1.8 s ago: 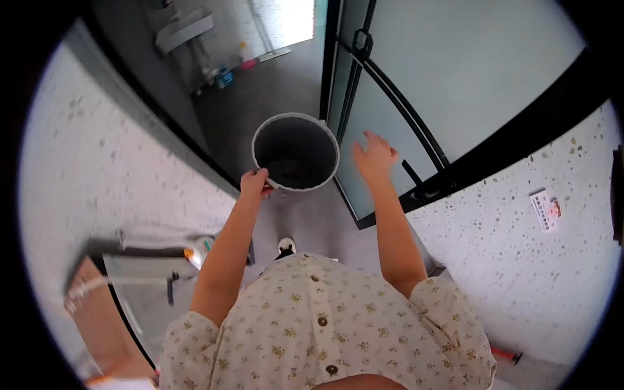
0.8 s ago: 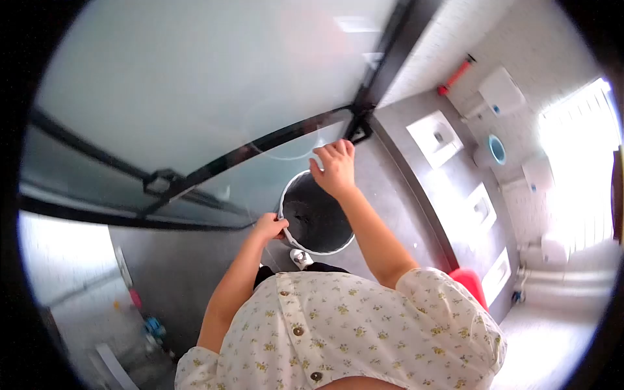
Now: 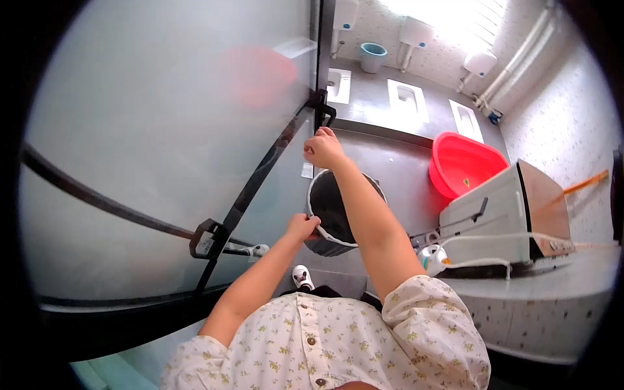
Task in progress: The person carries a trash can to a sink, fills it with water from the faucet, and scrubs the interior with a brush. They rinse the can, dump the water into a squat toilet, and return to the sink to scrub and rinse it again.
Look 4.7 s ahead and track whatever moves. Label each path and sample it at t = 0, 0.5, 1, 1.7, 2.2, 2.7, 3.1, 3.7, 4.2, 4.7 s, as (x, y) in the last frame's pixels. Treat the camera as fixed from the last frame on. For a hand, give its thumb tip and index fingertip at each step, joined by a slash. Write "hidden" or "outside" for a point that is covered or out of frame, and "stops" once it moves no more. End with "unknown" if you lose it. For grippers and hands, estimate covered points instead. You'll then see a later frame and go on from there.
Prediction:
gray plastic trash can: (336, 214) (358, 278) (338, 318) outside hidden hidden hidden hidden hidden hidden
frosted glass door with black frame: (195, 161) (242, 144) (271, 175) hidden hidden hidden hidden hidden hidden hidden
left hand: (319, 220)/(316, 224) (331, 281)/(328, 283) (307, 315)/(301, 316) outside unknown
right hand: (308, 153)/(309, 152) (371, 209)/(372, 202) (389, 270)/(397, 259) outside unknown

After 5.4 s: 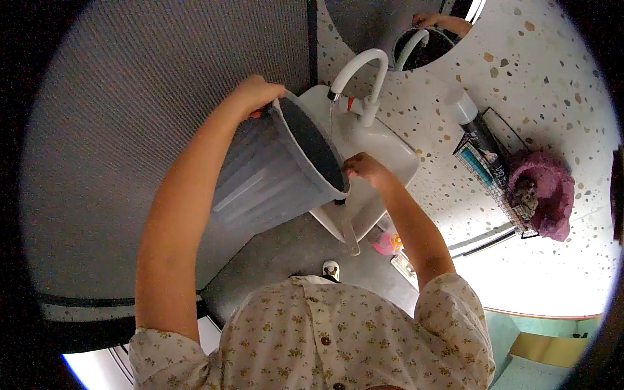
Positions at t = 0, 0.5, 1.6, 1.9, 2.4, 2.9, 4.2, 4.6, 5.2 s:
gray plastic trash can: (277, 164) (276, 145) (297, 120) (292, 111) (288, 102) (282, 135) (298, 122) (309, 116) (307, 122)
white scrub brush with black bristles: (345, 222) (345, 222) (371, 185) (394, 164) (390, 155) (380, 159) stops
left hand: (283, 92)/(271, 102) (278, 77)/(269, 89) (280, 72)/(267, 87) (268, 67)/(258, 82) (264, 66)/(254, 83) (272, 75)/(259, 93) (284, 81)/(271, 97) (290, 84)/(276, 101) (283, 87)/(271, 103)
right hand: (346, 169)/(344, 172) (351, 150)/(346, 151) (372, 191)/(374, 180) (397, 170)/(397, 158) (391, 162)/(392, 153) (315, 102)/(316, 112) (352, 163)/(377, 133) (433, 156)/(396, 143) (427, 208)/(402, 166)

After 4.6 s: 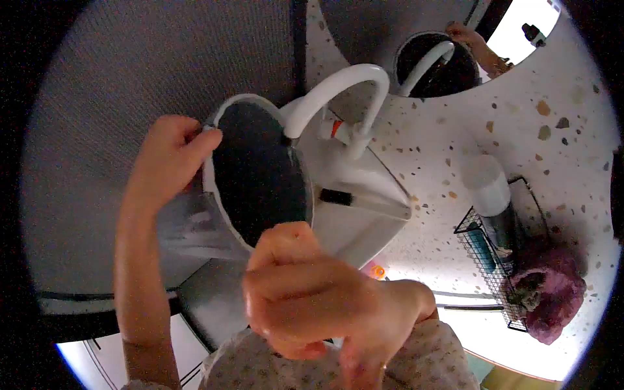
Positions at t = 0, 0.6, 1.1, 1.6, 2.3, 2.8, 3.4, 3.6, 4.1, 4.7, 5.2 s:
gray plastic trash can: (244, 183) (242, 190) (225, 212) (220, 244) (238, 253) (237, 246) (251, 262) (245, 249) (241, 245) (236, 228) (238, 232)
white faucet handle with red band: (331, 128) (331, 128) (331, 128) (331, 128) (331, 128) (331, 128) (331, 128) (331, 128) (331, 128) (320, 121) (330, 121)
left hand: (216, 133)/(198, 158) (207, 137)/(195, 159) (189, 163)/(180, 182) (209, 230)/(172, 180) (211, 205)/(190, 171) (227, 169)/(206, 137) (229, 235)/(197, 210) (201, 194)/(191, 183) (197, 184)/(192, 161) (179, 181)/(180, 152) (179, 190)/(182, 159)
right hand: outside/(326, 338) outside/(322, 373) (305, 216)/(304, 208) (313, 242)/(305, 243) (327, 264)/(320, 266) (317, 241)/(313, 242) (307, 274)/(302, 279) (332, 260)/(327, 265) (351, 181)/(347, 175) (307, 124)/(314, 104) (329, 130)/(328, 119)

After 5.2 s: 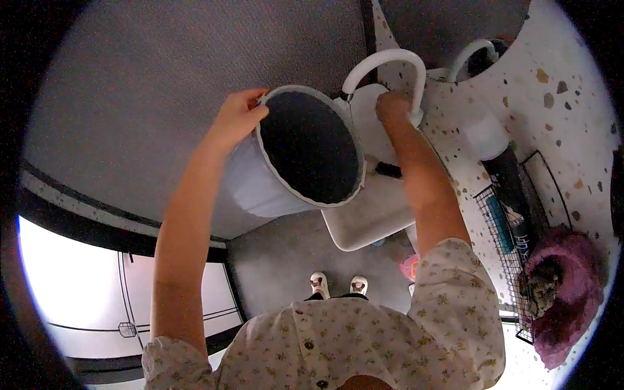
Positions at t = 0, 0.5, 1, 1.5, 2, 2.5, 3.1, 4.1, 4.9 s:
gray plastic trash can: (297, 152) (277, 167) (252, 176) (242, 163) (249, 160) (247, 159) (251, 162) (255, 165) (258, 163)
left hand: (264, 111)/(270, 96) (232, 135)/(234, 121) (206, 156)/(207, 145) (202, 161)/(201, 150) (207, 154)/(205, 141) (217, 148)/(215, 135) (221, 147)/(219, 134) stops
right hand: (389, 109)/(389, 101) (387, 118)/(388, 116) (349, 137)/(345, 144) (328, 156)/(322, 143) (361, 121)/(365, 101) (371, 108)/(383, 98) (371, 108)/(379, 97) (376, 111)/(380, 98) (377, 105)/(384, 93)

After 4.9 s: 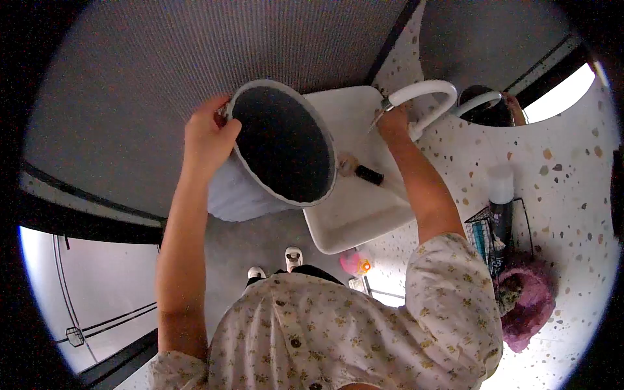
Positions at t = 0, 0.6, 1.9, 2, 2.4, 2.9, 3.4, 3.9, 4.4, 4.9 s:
gray plastic trash can: (273, 151) (266, 156) (194, 186) (195, 193) (211, 202) (265, 180) (298, 171) (305, 166) (258, 197) (237, 261)
white scrub brush with black bristles: (388, 185) (388, 185) (388, 185) (388, 185) (388, 185) (388, 185) (388, 185) (388, 189) (391, 216) (370, 241)
left hand: (232, 123)/(227, 101) (226, 128)/(222, 108) (152, 194)/(154, 189) (153, 193)/(157, 190) (170, 178)/(163, 167) (271, 107)/(276, 92) (348, 108)/(338, 90) (364, 112)/(355, 96) (242, 132)/(231, 117) (202, 255)/(195, 238)
right hand: (379, 113)/(387, 103) (380, 109)/(387, 96) (227, 192)/(238, 190) (229, 198)/(239, 197) (259, 214)/(263, 214) (329, 249)/(329, 239) (398, 226)/(406, 218) (406, 206)/(408, 195) (392, 241)/(400, 230) (365, 271)/(362, 264)

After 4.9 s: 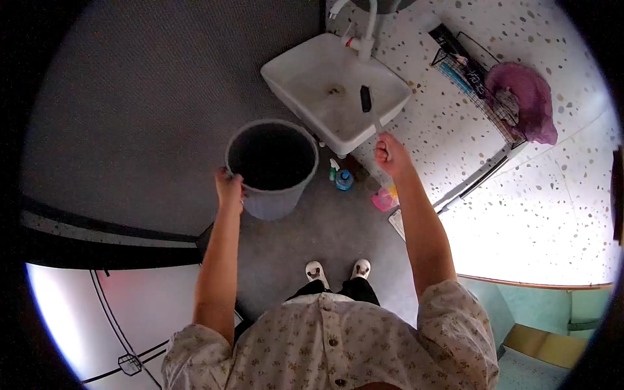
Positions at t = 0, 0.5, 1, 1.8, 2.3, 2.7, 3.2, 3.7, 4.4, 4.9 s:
gray plastic trash can: (272, 168) (341, 203) (344, 213) (346, 215) (346, 215) (345, 216) (342, 211) (337, 213) (312, 202) (261, 137)
white scrub brush with black bristles: (374, 118) (380, 201) (370, 217) (356, 189) (355, 189) (363, 196) (350, 218) (353, 209) (315, 216) (271, 159)
left hand: (239, 176)/(230, 168) (318, 207)/(311, 199) (324, 216)/(321, 208) (340, 178)/(347, 172) (337, 178)/(345, 172) (326, 213)/(321, 209) (331, 212)/(328, 209) (330, 216)/(327, 209) (290, 203)/(283, 196) (208, 138)/(198, 122)
right hand: (381, 135)/(376, 134) (397, 212)/(390, 211) (378, 223)/(374, 222) (365, 193)/(362, 194) (366, 193)/(363, 193) (375, 202)/(373, 202) (365, 224)/(361, 221) (365, 222)/(362, 216) (328, 227)/(328, 218) (303, 183)/(305, 168)

